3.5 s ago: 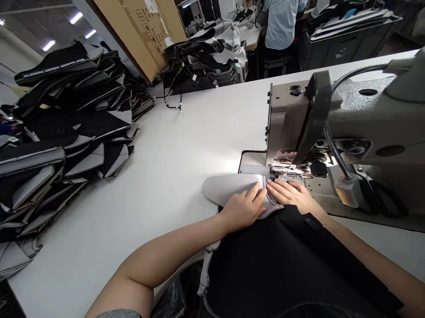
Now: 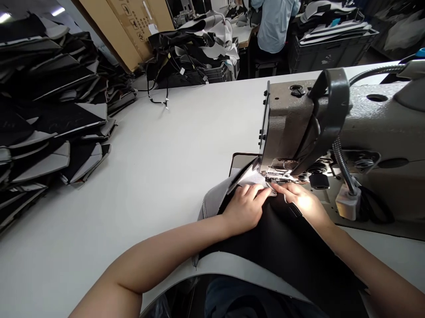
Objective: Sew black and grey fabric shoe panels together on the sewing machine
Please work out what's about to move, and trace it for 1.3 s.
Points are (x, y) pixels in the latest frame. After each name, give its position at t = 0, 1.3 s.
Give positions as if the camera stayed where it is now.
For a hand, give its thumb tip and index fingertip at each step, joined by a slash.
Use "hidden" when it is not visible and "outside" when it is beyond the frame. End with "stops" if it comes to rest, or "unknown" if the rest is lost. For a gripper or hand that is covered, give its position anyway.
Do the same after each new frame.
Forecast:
plain black and grey fabric panel: (282, 234) (268, 217)
left hand: (257, 202)/(267, 189) (256, 186)/(266, 185)

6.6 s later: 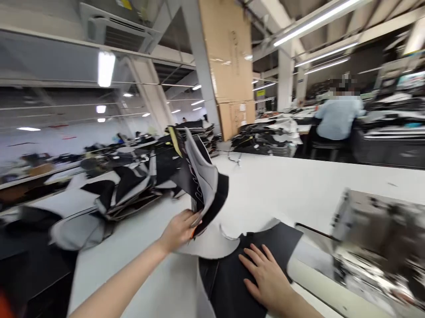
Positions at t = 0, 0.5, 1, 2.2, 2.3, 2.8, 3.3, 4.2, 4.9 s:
plain black and grey fabric panel: (239, 269) (281, 297) outside outside outside outside outside outside outside
stitched black panel with orange stripe: (203, 181) hidden hidden (238, 264) (235, 261) (245, 266) (256, 275) (259, 275) (258, 278)
right hand: (248, 282)/(240, 257) (275, 277)/(280, 279) (272, 291)/(273, 261) unknown

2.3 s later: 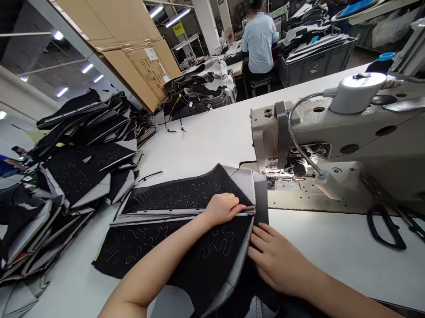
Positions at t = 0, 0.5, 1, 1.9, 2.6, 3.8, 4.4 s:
plain black and grey fabric panel: (252, 283) (263, 291) (277, 293) (279, 285) (278, 293) (266, 287) (261, 290)
stitched black panel with orange stripe: (186, 228) (196, 226) (203, 228) (207, 226) (206, 228) (216, 213) (211, 215)
left hand: (244, 204)/(233, 209) (259, 196)/(260, 183) (265, 200)/(269, 187) (267, 197)/(271, 184) (268, 197)/(270, 184) (265, 193)/(272, 193) (268, 194)/(272, 193)
right hand: (255, 265)/(238, 251) (262, 261)/(249, 253) (272, 269)/(259, 259) (275, 262)/(265, 257) (281, 276)/(267, 260) (278, 257)/(265, 245) (281, 265)/(266, 249)

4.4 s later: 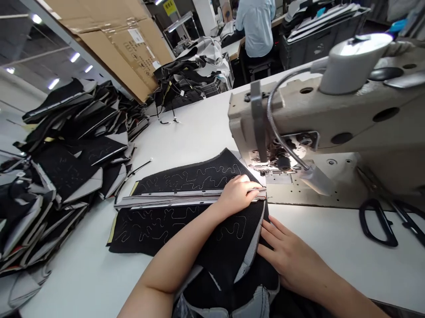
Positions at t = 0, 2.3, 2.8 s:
plain black and grey fabric panel: (242, 287) (210, 275) (204, 274)
stitched black panel with orange stripe: (196, 212) (159, 216) (152, 222)
left hand: (256, 189)/(262, 188) (231, 196)/(227, 198) (212, 193)/(204, 200)
right hand: (265, 261)/(252, 246) (311, 195)/(306, 189) (225, 195)/(224, 193)

